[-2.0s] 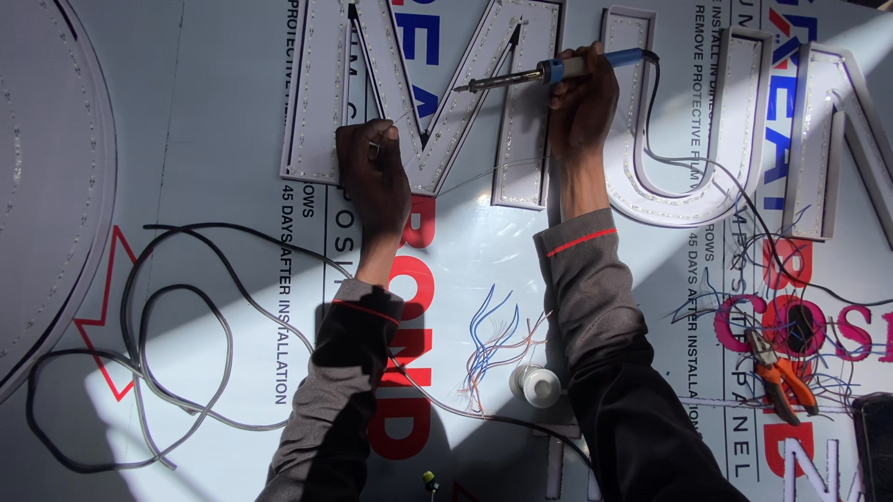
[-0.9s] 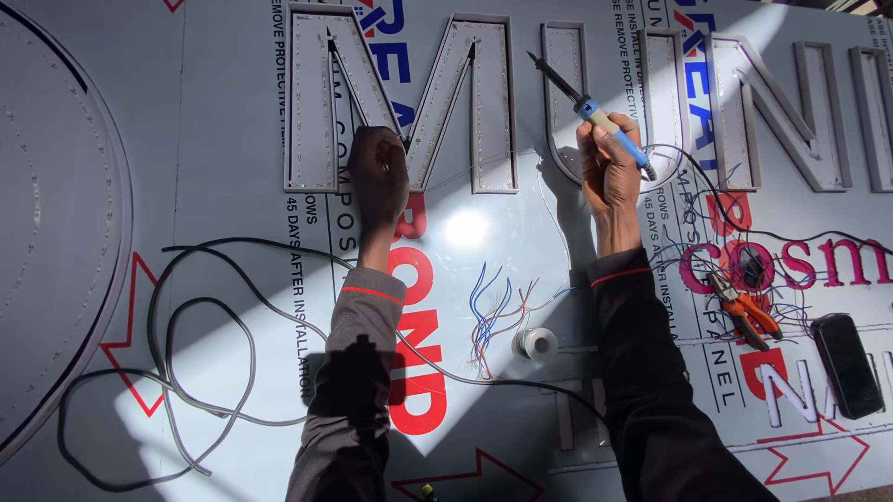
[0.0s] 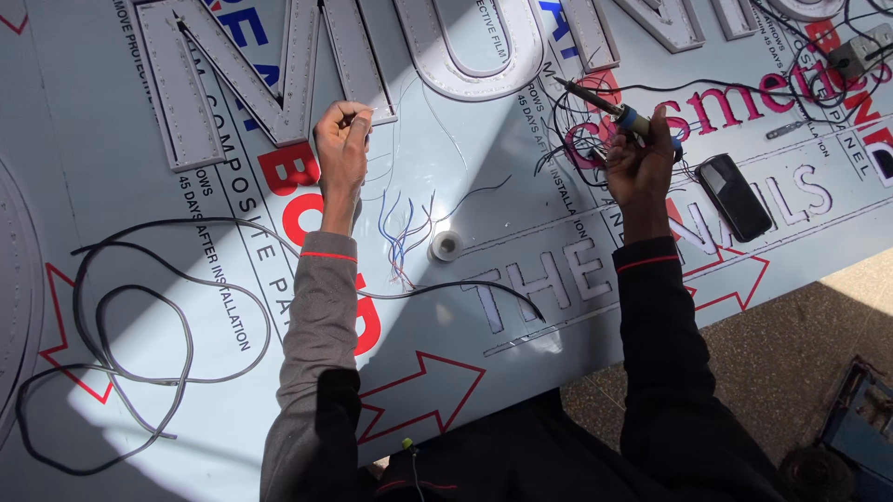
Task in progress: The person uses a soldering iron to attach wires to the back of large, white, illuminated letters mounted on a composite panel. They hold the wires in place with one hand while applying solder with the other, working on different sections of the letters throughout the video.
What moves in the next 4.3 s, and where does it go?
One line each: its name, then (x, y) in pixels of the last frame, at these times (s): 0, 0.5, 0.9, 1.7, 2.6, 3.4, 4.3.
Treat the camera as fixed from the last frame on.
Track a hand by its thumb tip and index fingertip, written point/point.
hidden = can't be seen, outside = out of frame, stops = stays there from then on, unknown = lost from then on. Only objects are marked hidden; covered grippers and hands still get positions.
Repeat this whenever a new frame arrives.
blue-handled soldering iron: (628, 119) (644, 95) (726, 1) (563, 41) (561, 16) (610, 0) outside
thin silver solder wire: (392, 139) (479, 147) (470, 101) (444, 90) (449, 73) (431, 76) (440, 82)
left hand: (366, 116)/(372, 114) (481, 121)/(481, 119) (429, 36)/(434, 40) (439, 64)/(444, 61) (543, 80)/(545, 77) (490, 63)/(497, 65) (519, 53)/(516, 56)
right hand: (664, 110)/(636, 126) (678, 101)/(669, 99) (757, 17)/(751, 4) (590, 54)/(589, 45) (570, 35)/(569, 29) (635, 8)/(633, 1) outside

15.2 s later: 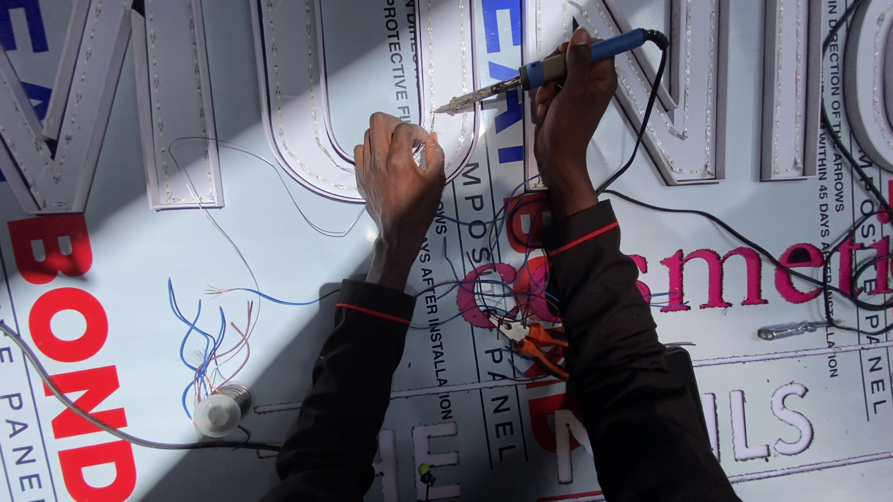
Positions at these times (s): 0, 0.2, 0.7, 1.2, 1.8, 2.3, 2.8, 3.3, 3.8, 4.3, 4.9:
blue-handled soldering iron: (533, 75) (533, 76) (532, 76) (531, 75) (531, 75) (532, 74) (531, 75) (532, 75) (532, 75) (538, 71) (550, 65)
right hand: (579, 42)/(558, 60) (580, 42)/(562, 57) (579, 41)/(560, 60) (579, 41)/(560, 58) (580, 42)/(562, 56) (580, 42)/(561, 58) (580, 42)/(558, 60) (580, 42)/(560, 57) (581, 45)/(564, 54) (590, 41)/(569, 53) (612, 37)/(586, 40)

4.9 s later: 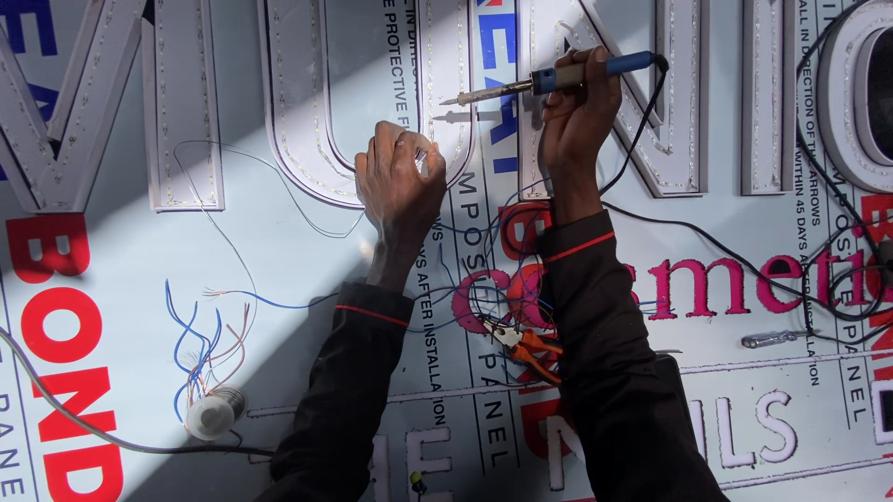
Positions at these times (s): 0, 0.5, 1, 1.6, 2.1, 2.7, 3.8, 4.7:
blue-handled soldering iron: (544, 81) (550, 80) (551, 82) (477, 134) (465, 237) (461, 237) (423, 279) (418, 278)
thin silver solder wire: (275, 170) (274, 170) (232, 163) (238, 175) (301, 138) stops
blue wire with stripped ends: (286, 305) (286, 305) (286, 305) (286, 305) (286, 305) (274, 273) (303, 251) (304, 252)
left hand: (426, 150)/(422, 152) (418, 152)/(429, 149) (355, 151)/(356, 143) (259, 265)/(271, 271) (281, 289)/(297, 258) (280, 257)/(293, 239) (322, 236)/(330, 238) (322, 234)/(330, 234)
right hand: (602, 57)/(578, 59) (610, 58)/(582, 60) (610, 62)/(579, 64) (537, 114)/(510, 117) (517, 228)/(494, 226) (507, 251)/(494, 240) (455, 303)/(457, 289) (447, 301)/(452, 286)

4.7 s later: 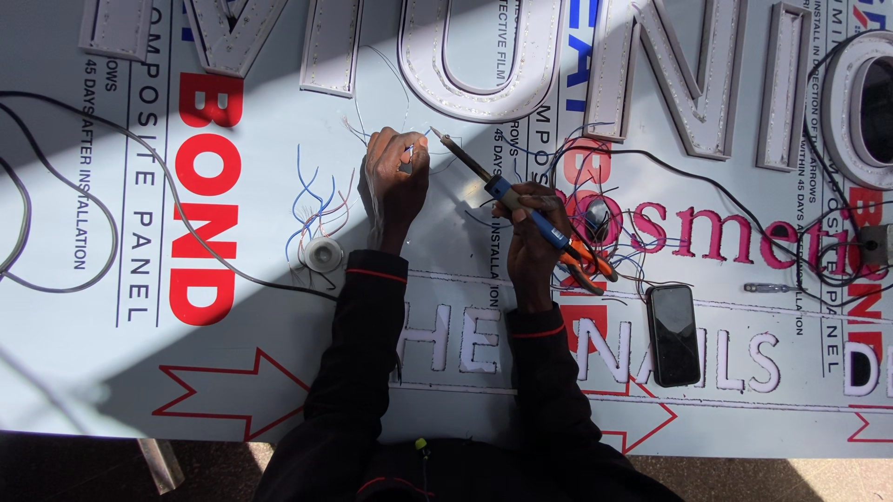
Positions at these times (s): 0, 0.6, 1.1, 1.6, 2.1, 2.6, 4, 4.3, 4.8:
blue-handled soldering iron: (498, 188) (500, 188) (498, 187) (501, 187) (522, 184) (590, 189) outside (631, 14) (611, 25)
blue wire with stripped ends: (406, 151) (408, 151) (408, 150) (409, 150) (409, 147) (406, 145) (546, 70) (536, 73) (538, 67)
left hand: (421, 140)/(424, 145) (422, 139)/(425, 143) (422, 140)/(426, 145) (423, 141)/(426, 145) (423, 136)/(425, 142) (419, 129)/(419, 133) (532, 69)/(522, 81) stops
right hand: (521, 210)/(526, 200) (522, 209)/(526, 201) (523, 209)/(526, 202) (525, 208)/(528, 201) (549, 204)/(549, 196) (632, 206)/(625, 199) outside outside/(651, 3) outside/(633, 13)

